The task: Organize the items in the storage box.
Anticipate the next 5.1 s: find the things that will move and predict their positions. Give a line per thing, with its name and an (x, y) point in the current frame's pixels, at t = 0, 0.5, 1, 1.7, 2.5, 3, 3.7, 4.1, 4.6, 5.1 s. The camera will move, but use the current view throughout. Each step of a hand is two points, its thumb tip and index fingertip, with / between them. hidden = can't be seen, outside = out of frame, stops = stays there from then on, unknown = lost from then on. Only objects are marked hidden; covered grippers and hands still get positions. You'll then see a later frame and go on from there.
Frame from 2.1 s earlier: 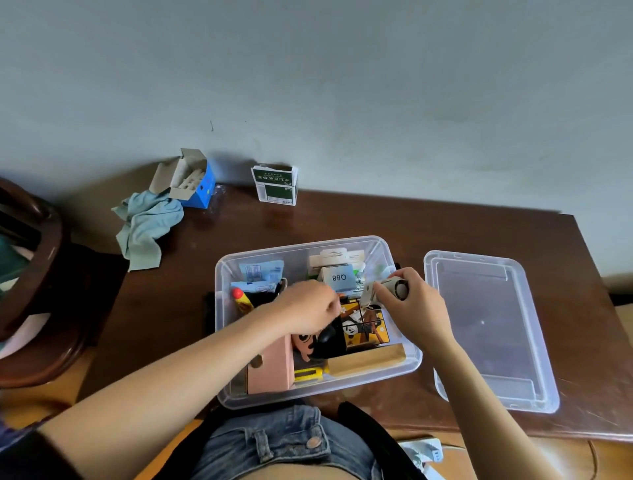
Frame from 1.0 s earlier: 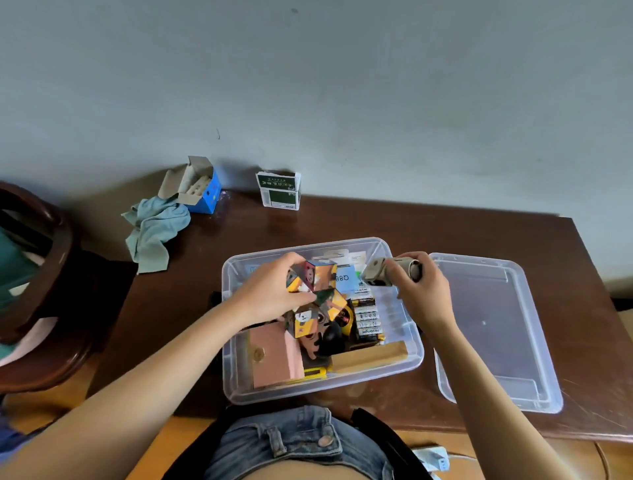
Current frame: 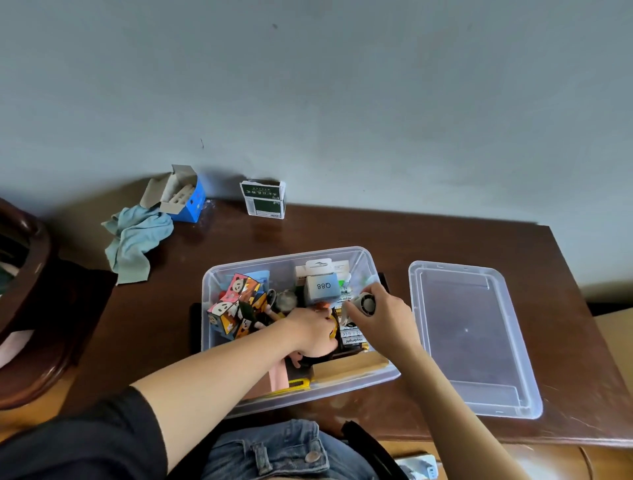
gray handheld mini fan: (364, 305) (363, 305) (364, 305) (330, 318) (316, 324) stops
panda-print folding puzzle cube: (237, 305) (237, 305) (237, 305) (237, 305) (237, 305) (237, 305) (237, 305) (237, 305) (237, 305) (225, 309)
Shin-chan cartoon doll: (302, 341) (292, 327) (284, 327) (269, 345) (271, 356) (279, 361) (271, 353) stops
black cable bundle with white band: (255, 319) (255, 319) (255, 319) (255, 319) (255, 319) (255, 319) (248, 318) (244, 318) (246, 351) (240, 382)
left hand: (337, 335)/(329, 323) (332, 334)/(330, 313) (322, 331)/(322, 321) (315, 348)/(310, 345) (309, 336)/(305, 327) (309, 348)/(292, 331) (274, 320)/(278, 323) (253, 312)/(265, 300) (255, 338)/(268, 321) (224, 320)/(217, 278)
right hand: (346, 302)/(362, 302) (346, 302)/(364, 303) (347, 301)/(363, 303) (321, 321)/(332, 313) (324, 336)/(316, 321) (352, 318)/(343, 302) (327, 364)/(331, 360) (315, 355)/(319, 357) (261, 367)/(262, 342) (278, 339)/(275, 346)

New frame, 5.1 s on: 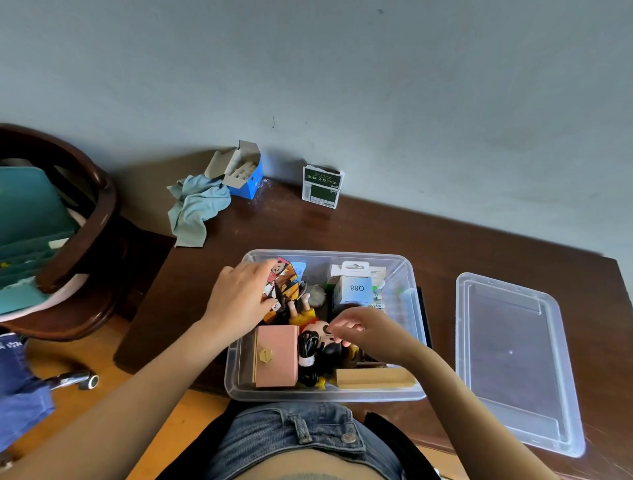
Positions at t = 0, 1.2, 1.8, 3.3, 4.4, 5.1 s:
panda-print folding puzzle cube: (281, 287) (361, 320) (369, 318) (376, 341) (362, 356) (362, 356)
small translucent gray case: (315, 296) (315, 296) (315, 296) (315, 296) hidden (387, 304)
left hand: (278, 297)/(276, 256) (313, 307)/(319, 294) (367, 346)/(368, 317) (309, 317)/(295, 329) (327, 300)/(322, 299) (298, 276)/(311, 279)
right hand: (330, 325)/(325, 331) (376, 301)/(369, 293) (390, 309)/(367, 293) (378, 340)/(372, 316) (371, 332)/(367, 324) (378, 318)/(377, 284)

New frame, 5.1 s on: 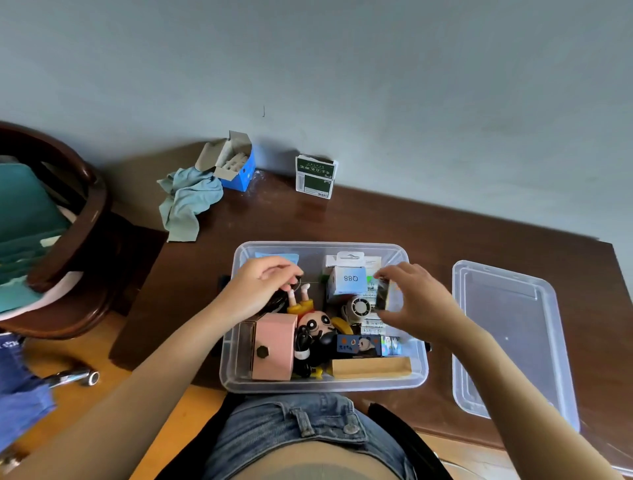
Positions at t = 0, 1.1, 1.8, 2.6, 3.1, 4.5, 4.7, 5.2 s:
small translucent gray case: (383, 294) (369, 295) stops
white cylindrical gadget with loop strap: hidden hidden hidden hidden (284, 268) (339, 299) (337, 299) (325, 302)
coiled black cable: (278, 300) (262, 301) (273, 287) (272, 282) hidden (262, 292) stops
left hand: (292, 268)/(305, 271) (246, 310)/(256, 306) (267, 287)/(273, 275) (262, 279)/(271, 269) (303, 278)/(304, 251) (343, 305)/(336, 304) (341, 304)/(335, 297) (324, 310)/(321, 296)
right hand: (374, 308)/(372, 274) (278, 296)/(272, 286) (302, 286)/(301, 287) (288, 272)/(292, 293) (294, 228)/(291, 255) (310, 357)/(329, 325) (331, 330)/(348, 341) (352, 322)/(360, 321)

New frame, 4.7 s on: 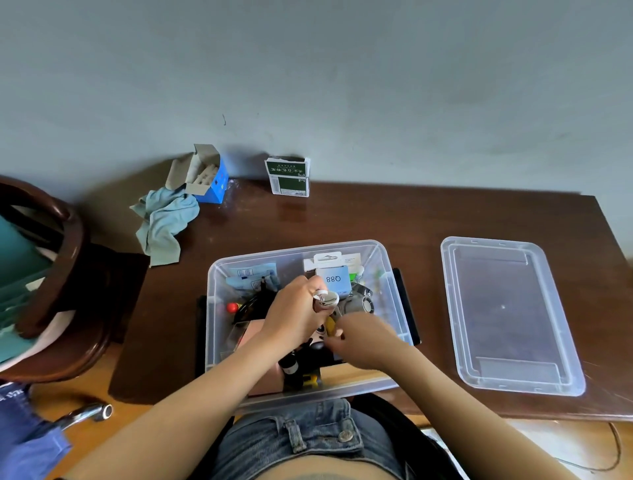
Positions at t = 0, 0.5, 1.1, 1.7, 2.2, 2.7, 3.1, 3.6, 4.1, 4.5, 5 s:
gray handheld mini fan: (357, 305) (347, 308) (347, 304) (347, 304) (347, 304) (337, 311) (329, 309) stops
white cylindrical gadget with loop strap: (325, 299) (314, 304) (310, 303) (310, 304) (309, 309) (311, 315) (305, 312) (286, 313) stops
light blue wet wipe packets: (253, 277) (253, 277) (253, 277) (253, 277) (253, 277) (253, 277) (253, 277) (253, 277) (240, 284) (260, 282) (274, 302)
left hand: (331, 302)/(324, 296) (314, 312)/(310, 298) (311, 305)/(308, 297) (315, 307)/(305, 294) (308, 310)/(306, 299) (313, 301)/(315, 297) (309, 298)/(298, 291) (226, 288)/(237, 274) (232, 279)/(235, 273) (253, 306)/(256, 287) (261, 280)/(289, 275)
right hand: (325, 331)/(343, 339) (345, 319)/(354, 316) (325, 320)/(331, 326) (328, 331)/(324, 341) (323, 335)/(334, 344) (344, 315)/(355, 290) (348, 314)/(341, 302) (328, 285)/(325, 286) (303, 282)/(299, 289) (279, 255)/(274, 271) (296, 282)/(288, 288)

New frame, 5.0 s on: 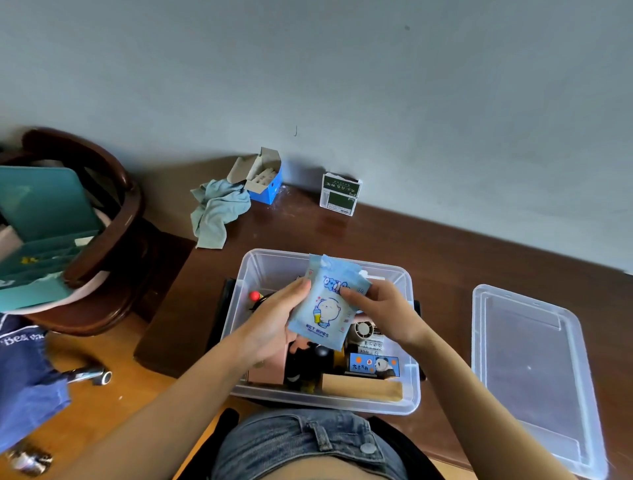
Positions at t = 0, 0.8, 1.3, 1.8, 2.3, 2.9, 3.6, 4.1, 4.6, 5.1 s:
Shin-chan cartoon doll: (312, 352) (312, 352) (312, 352) (312, 352) (312, 352) (312, 314) (268, 326) (292, 321) stops
light blue wet wipe packets: (327, 301) (347, 301) (308, 312) (370, 285) (379, 284) (322, 247) (343, 261) (355, 259) stops
coiled black cable: (295, 298) (295, 298) (295, 298) (295, 298) (295, 298) (295, 298) (295, 298) (319, 297) (318, 296) (327, 297)
left hand: (309, 280)/(332, 283) (317, 315)/(317, 297) (292, 283)/(309, 281) (301, 288)/(295, 281) (318, 317)/(304, 316) (308, 306)/(301, 316) (259, 303)/(284, 301) (310, 332)/(309, 300) (290, 333)/(292, 316) (328, 320)/(302, 321)
right hand: (340, 290)/(331, 294) (358, 268)/(350, 280) (318, 287)/(322, 279) (379, 269)/(381, 265) (383, 288)/(381, 277) (328, 248)/(334, 235) (354, 259)/(363, 250) (365, 261)/(374, 254) (363, 264)/(372, 257) (359, 264)/(368, 257)

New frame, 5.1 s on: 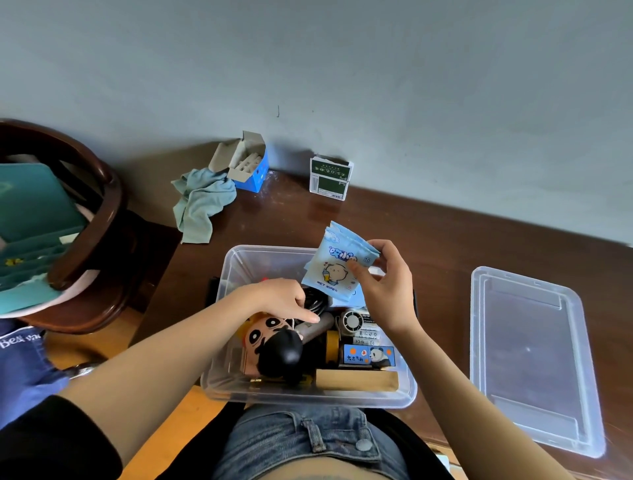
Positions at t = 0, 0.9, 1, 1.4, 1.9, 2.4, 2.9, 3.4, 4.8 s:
Shin-chan cartoon doll: (271, 343) (271, 343) (271, 343) (267, 333) (265, 353) (237, 355) (219, 334) (221, 322) (242, 308)
light blue wet wipe packets: (340, 262) (334, 257) (334, 255) (339, 258) (292, 277) (294, 288) (288, 295) (286, 298) (281, 305)
coiled black cable: (313, 302) (322, 357) (322, 357) (322, 357) (293, 327) (264, 329) (238, 307) (238, 295) (250, 274)
left hand: (321, 315)/(294, 316) (296, 284)/(309, 289) (278, 287)/(288, 288) (292, 312)/(284, 307) (284, 323)/(277, 322) (280, 328)/(286, 336) (276, 330)/(290, 334) (280, 329)/(300, 324) (278, 331)/(298, 318)
right hand: (349, 258)/(359, 250) (345, 256)/(352, 246) (346, 254)/(352, 244) (352, 258)/(357, 247) (303, 275)/(307, 266) (320, 287)/(309, 273) (309, 288)/(302, 288) (302, 282)/(294, 280) (278, 301)/(267, 300)

